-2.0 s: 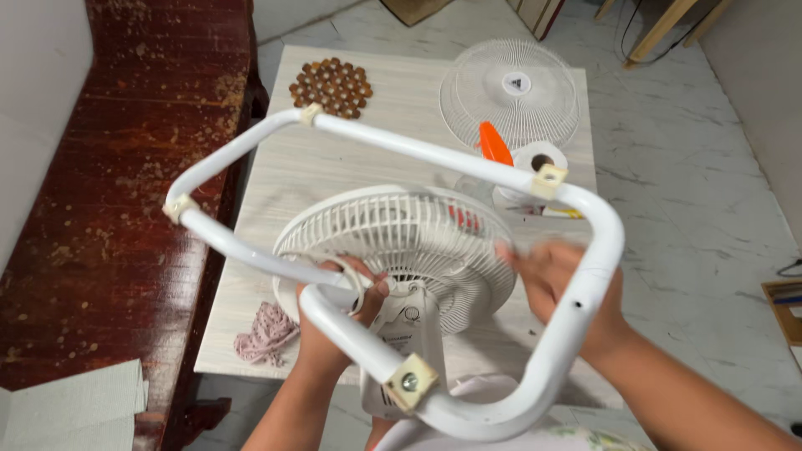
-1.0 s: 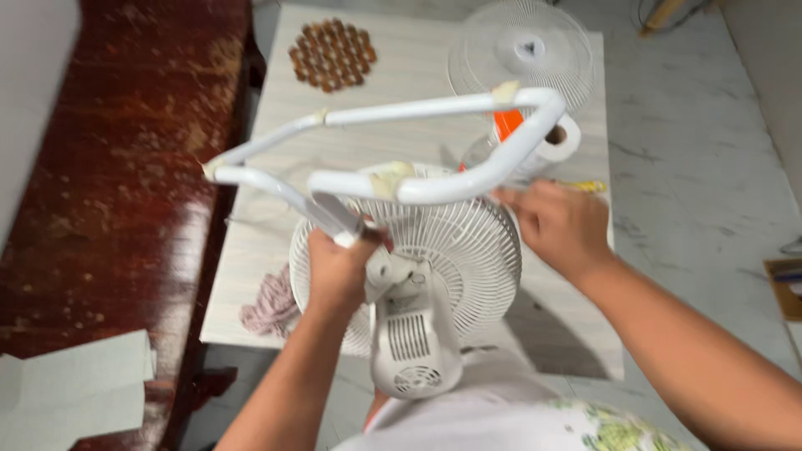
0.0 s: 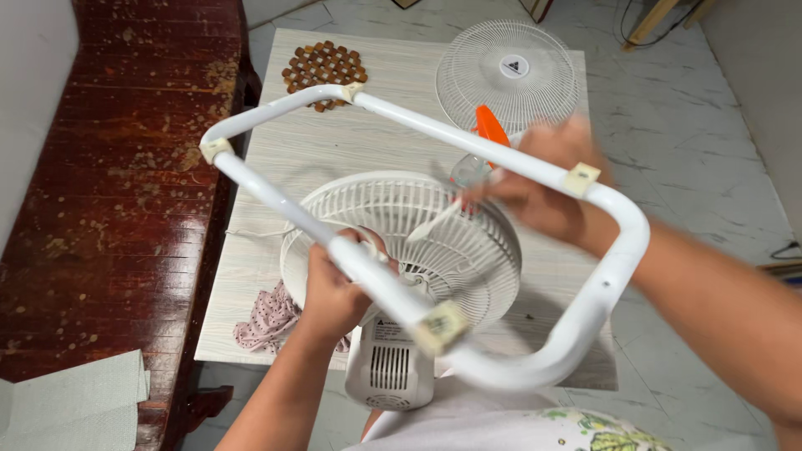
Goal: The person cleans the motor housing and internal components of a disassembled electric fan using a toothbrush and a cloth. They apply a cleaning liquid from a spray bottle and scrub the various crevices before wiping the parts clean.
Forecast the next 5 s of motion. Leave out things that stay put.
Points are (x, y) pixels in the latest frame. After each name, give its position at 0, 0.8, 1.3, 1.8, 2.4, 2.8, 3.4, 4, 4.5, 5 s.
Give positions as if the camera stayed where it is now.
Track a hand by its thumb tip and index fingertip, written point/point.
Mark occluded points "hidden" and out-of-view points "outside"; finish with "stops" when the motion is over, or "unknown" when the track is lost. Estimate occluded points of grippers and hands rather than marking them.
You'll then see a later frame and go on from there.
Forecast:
white electric fan with tubular stand: (401, 276) (389, 284) (399, 290) (399, 289) (394, 275) (372, 276) (353, 303) (361, 301) (359, 302) (374, 286)
red and white toothbrush: (456, 205) (525, 207) (442, 210) (462, 211) (503, 216) (490, 233) (461, 211) (482, 256) (469, 271) (458, 280)
left hand: (391, 272)/(371, 253) (398, 310)/(376, 295) (413, 329)/(400, 307) (415, 333)/(409, 299) (387, 297)/(375, 265) (319, 224)/(321, 231) (358, 237)/(349, 232) (376, 247)/(369, 234) (366, 246)/(361, 232) (382, 210)/(385, 208)
right hand: (481, 205)/(464, 208) (567, 222)/(542, 208) (490, 232)/(471, 212) (504, 233)/(485, 216) (498, 231)/(483, 241) (500, 248)/(487, 263) (464, 195)/(481, 209) (481, 222)/(507, 223) (473, 241)/(488, 246) (448, 246)/(437, 229)

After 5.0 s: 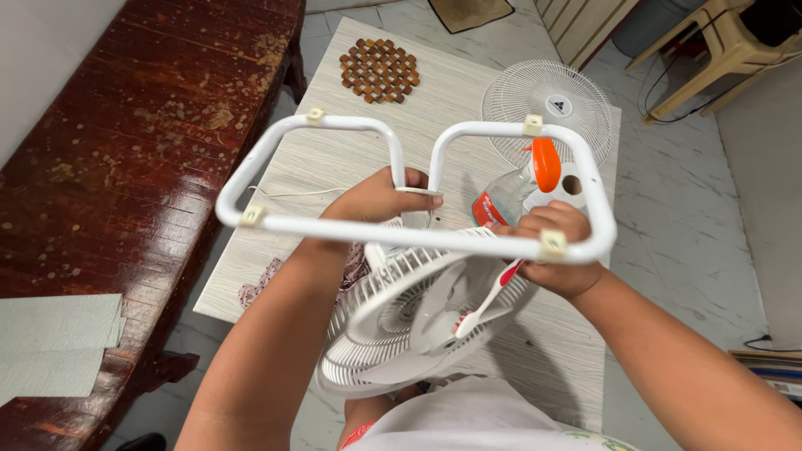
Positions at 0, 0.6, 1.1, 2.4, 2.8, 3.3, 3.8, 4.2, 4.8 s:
white electric fan with tubular stand: (414, 276) (428, 304) (441, 299) (446, 289) (445, 279) (449, 283) (454, 302) (461, 299) (460, 292)
red and white toothbrush: (499, 286) (542, 271) (536, 264) (516, 304) (508, 274) (515, 286) (525, 303) (517, 284) (538, 284)
left hand: (437, 205)/(435, 205) (401, 288)/(390, 261) (398, 267)/(383, 261) (407, 309)/(390, 282) (418, 303)/(400, 270) (407, 301)/(396, 271) (397, 312)/(394, 280) (402, 276)/(398, 253) (411, 259)/(401, 253)
right hand: (494, 252)/(489, 233) (535, 299)/(526, 268) (533, 269)/(522, 261) (543, 298)/(524, 283) (532, 291)/(512, 279) (547, 305)/(529, 299) (546, 321)/(535, 316) (525, 300)/(512, 291) (547, 286)/(530, 280)

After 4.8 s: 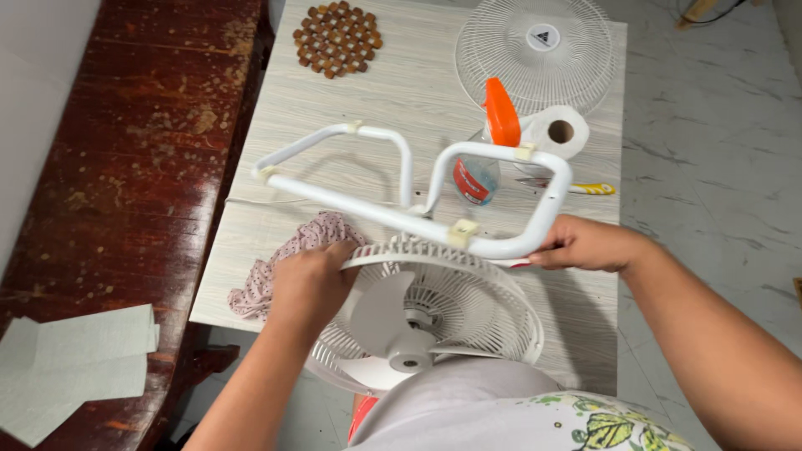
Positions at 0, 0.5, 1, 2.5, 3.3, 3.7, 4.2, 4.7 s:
white electric fan with tubular stand: (417, 288) (417, 280) (423, 274) (426, 273) (427, 278) (432, 277) (432, 275) (429, 271)
red and white toothbrush: (514, 263) (503, 254) (494, 244) (476, 224) (489, 245) (486, 244) (500, 253) hidden
left hand: (360, 260)/(350, 255) (361, 256)/(352, 247) (370, 249)/(361, 236) (374, 245)/(364, 237) (368, 258)/(364, 244) (371, 262)/(370, 240) (374, 261)/(372, 239) (368, 254)/(367, 233)
right hand: (522, 265)/(505, 259) (513, 255)/(504, 250) (512, 247)/(497, 243) (496, 229)/(484, 221) (504, 251)/(494, 246) (496, 248)/(489, 245) (505, 259)/(492, 258) (518, 258)/(507, 258)

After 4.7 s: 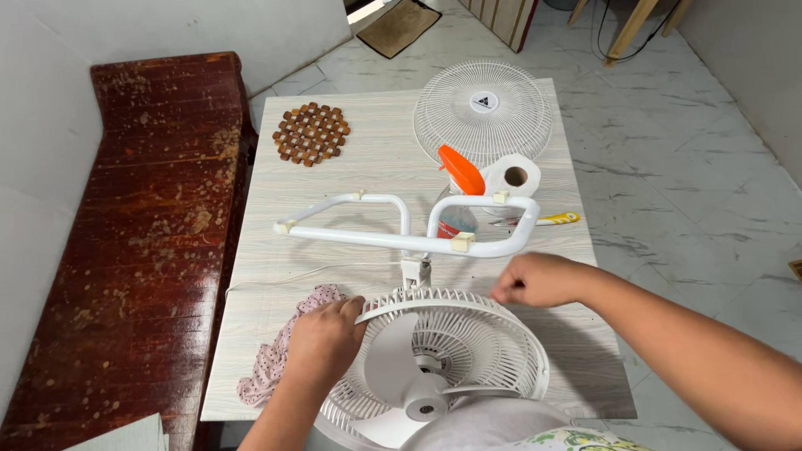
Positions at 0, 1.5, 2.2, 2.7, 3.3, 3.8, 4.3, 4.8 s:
white electric fan with tubular stand: (424, 328) (406, 337) (400, 331) (398, 327) (397, 325) (389, 324) (388, 331) (390, 317)
red and white toothbrush: hidden (495, 300) (444, 255) (433, 274) (441, 274) (429, 255) (475, 264) (524, 284)
left hand: (363, 324)/(359, 303) (331, 340)/(329, 323) (330, 332)/(329, 312) (337, 324)/(333, 306) (333, 319)/(326, 305) (331, 315)/(324, 305) (328, 321)/(325, 302) (301, 373)/(301, 355)
right hand: (504, 299)/(495, 301) (526, 308)/(509, 298) (456, 263)/(452, 259) (452, 277)/(441, 269) (462, 274)/(454, 271) (450, 253)/(443, 258) (489, 266)/(479, 265) (500, 325)/(506, 313)

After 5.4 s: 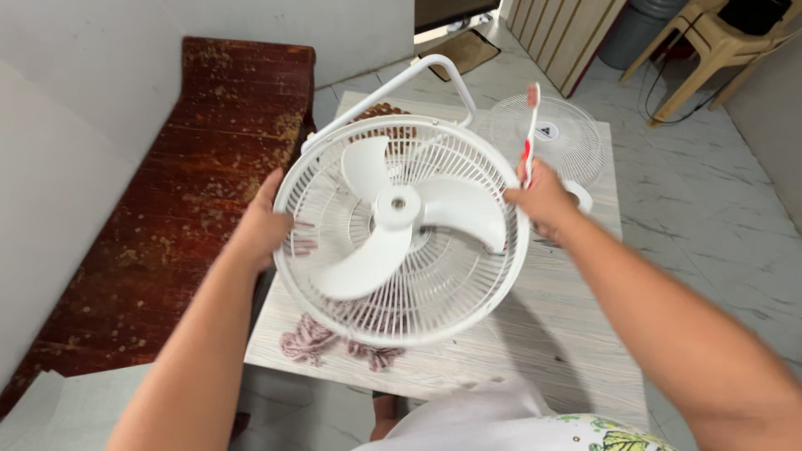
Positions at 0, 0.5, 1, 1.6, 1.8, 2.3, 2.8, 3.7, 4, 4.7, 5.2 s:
white electric fan with tubular stand: (401, 219) (371, 181) (378, 147) (375, 148) (375, 148) (375, 148) (396, 151) (372, 108) (347, 74) (337, 123) (341, 103)
red and white toothbrush: (530, 138) (481, 83) (493, 25) (496, 171) (456, 273) (466, 291) (508, 277) (518, 259) (535, 124) (468, 122) (478, 107)
pink dotted cloth: (332, 343) (332, 343) (332, 343) (332, 343) (332, 343) (365, 301) (377, 283) stops
left hand: (297, 218)/(295, 177) (277, 152)/(291, 167) (300, 124)/(314, 147) (330, 301)/(332, 309) (328, 307)/(331, 311) (321, 277)/(328, 287) (401, 259)/(372, 213) (399, 184)/(393, 168) (382, 174)/(374, 165) (371, 237)/(375, 229) (382, 223)/(382, 214)
right hand: (505, 192)/(516, 178) (479, 111)/(487, 112) (472, 56)/(475, 59) (482, 191)/(473, 206) (457, 284)/(472, 294) (475, 305)/(481, 305) (506, 302)/(510, 316) (524, 276)/(515, 286) (542, 146)/(536, 126) (489, 128)/(484, 120) (501, 121)/(495, 112)

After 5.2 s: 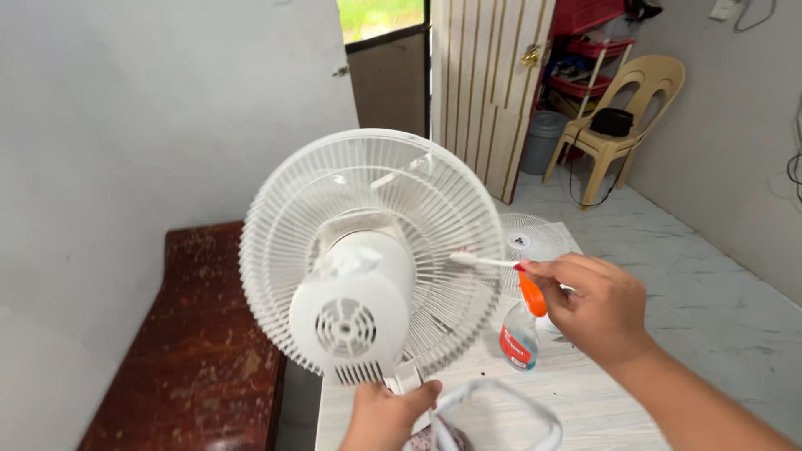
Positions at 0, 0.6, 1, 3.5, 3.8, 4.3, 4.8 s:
white electric fan with tubular stand: (370, 282) (342, 284) (338, 281) (352, 275) (347, 273) (354, 270) (358, 270)
red and white toothbrush: (505, 264) (466, 253) (446, 254) (468, 295) (479, 231) (487, 279) (491, 268)
left hand: (432, 387)/(424, 373) (449, 372)/(429, 368) (453, 372)/(432, 368) (452, 369)/(433, 365) (454, 373)/(435, 369) (461, 374)/(447, 369) (464, 378)/(443, 372)
right hand: (530, 272)/(522, 266) (524, 271)/(509, 262) (474, 274)/(460, 269) (515, 300)/(477, 291) (533, 229)/(495, 226) (475, 285)/(505, 292) (521, 266)/(531, 275)

